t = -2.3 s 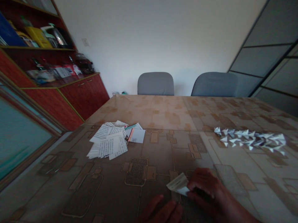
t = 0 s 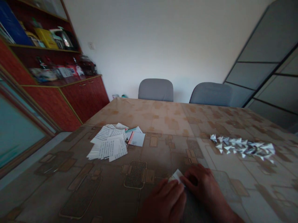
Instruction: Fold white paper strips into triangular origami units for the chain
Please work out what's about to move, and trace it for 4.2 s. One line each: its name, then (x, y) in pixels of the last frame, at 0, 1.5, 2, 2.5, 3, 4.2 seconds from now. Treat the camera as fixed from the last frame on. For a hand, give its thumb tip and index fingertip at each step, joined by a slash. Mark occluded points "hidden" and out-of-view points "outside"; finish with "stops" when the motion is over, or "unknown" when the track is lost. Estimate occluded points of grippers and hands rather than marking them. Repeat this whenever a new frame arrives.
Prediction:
folded white printed paper triangle: (177, 177) (178, 176) (178, 176) (177, 174) (177, 176) (174, 164)
left hand: (182, 204)/(184, 196) (183, 209)/(184, 200) (181, 204)/(183, 198) (179, 205)/(182, 196) (175, 206)/(178, 199) (172, 184)/(172, 173)
right hand: (182, 176)/(188, 184) (183, 175)/(188, 180) (200, 200)/(189, 186) (188, 194)/(178, 182) (201, 201)/(190, 187) (178, 170)/(180, 172)

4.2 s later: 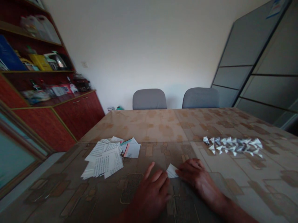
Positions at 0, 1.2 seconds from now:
left hand: (172, 194)/(171, 182) (167, 188)/(165, 182)
right hand: (177, 177)/(179, 179) (183, 178)/(184, 181)

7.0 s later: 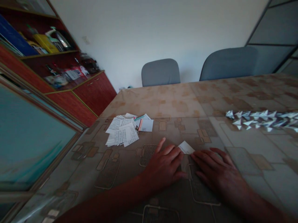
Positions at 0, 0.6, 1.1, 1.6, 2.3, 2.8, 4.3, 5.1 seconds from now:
folded white printed paper triangle: (186, 148) (185, 148) (183, 143) (184, 144) (182, 148) (180, 151) (189, 153) (190, 154)
left hand: (189, 178)/(185, 155) (182, 154)/(184, 148) (183, 147)/(179, 150) (175, 140)/(176, 142) (176, 141)/(175, 147) (178, 142)/(176, 148) (180, 147)/(182, 152) (185, 157)/(183, 155)
right hand: (199, 167)/(192, 160) (193, 153)/(191, 150) (188, 146)/(187, 149) (196, 144)/(193, 149) (200, 144)/(194, 136) (192, 156)/(185, 148) (198, 148)/(186, 144) (196, 154)/(196, 157)

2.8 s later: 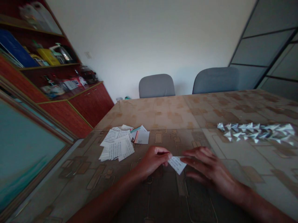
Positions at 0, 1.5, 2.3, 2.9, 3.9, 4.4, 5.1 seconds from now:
folded white printed paper triangle: (177, 164) (185, 167) (187, 167) (185, 161) (184, 161) (184, 161) (187, 161)
left hand: (173, 155)/(172, 162) (176, 160)/(178, 165) (182, 171)/(179, 168) (180, 167)/(178, 168) (175, 163)/(173, 165) (175, 161)/(173, 163) (181, 172)/(183, 168)
right hand: (188, 170)/(181, 161) (193, 161)/(182, 157) (191, 167)/(192, 171) (191, 165)/(195, 169) (189, 160)/(194, 164) (189, 159)/(195, 164) (197, 158)/(197, 151)

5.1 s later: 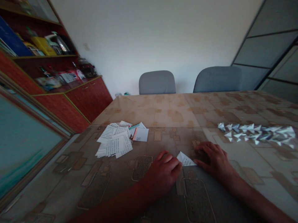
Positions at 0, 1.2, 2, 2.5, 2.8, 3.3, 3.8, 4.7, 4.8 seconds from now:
folded white printed paper triangle: (185, 160) (180, 161) (183, 160) (182, 159) (181, 160) (183, 160) (182, 154) (184, 156) (188, 154)
left hand: (180, 171)/(182, 167) (172, 174)/(175, 168) (175, 170)/(178, 170) (179, 172)/(180, 168) (173, 172)/(175, 169) (175, 171)/(175, 169) (174, 157)/(176, 161) (166, 150)/(170, 152) (163, 146)/(168, 149)
right hand: (197, 157)/(196, 150) (185, 157)/(189, 161) (198, 158)/(197, 144) (192, 170)/(188, 169) (192, 171)/(187, 169) (203, 169)/(193, 167) (189, 157)/(188, 160) (193, 152)/(194, 158) (195, 150)/(195, 156)

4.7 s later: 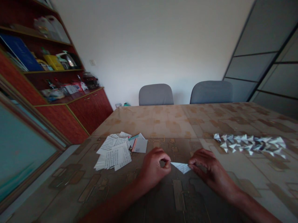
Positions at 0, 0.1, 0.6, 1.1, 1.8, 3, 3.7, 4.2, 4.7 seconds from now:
folded white printed paper triangle: (182, 167) (186, 166) (183, 173) (180, 167) (183, 174) (183, 170) (182, 169) (182, 175) (181, 179)
left hand: (164, 162)/(168, 164) (162, 158)/(166, 161) (179, 171)/(180, 176) (173, 164)/(174, 170) (175, 172)/(179, 175) (180, 167)/(179, 161) (181, 171)/(179, 152) (176, 165)/(178, 159) (180, 174)/(182, 173)
right hand: (190, 163)/(192, 169) (193, 161)/(193, 167) (188, 168)/(186, 171) (198, 156)/(199, 162) (186, 169)/(187, 174) (187, 165)/(187, 171) (187, 165)/(187, 171) (187, 165)/(185, 170) (186, 174)/(186, 179)

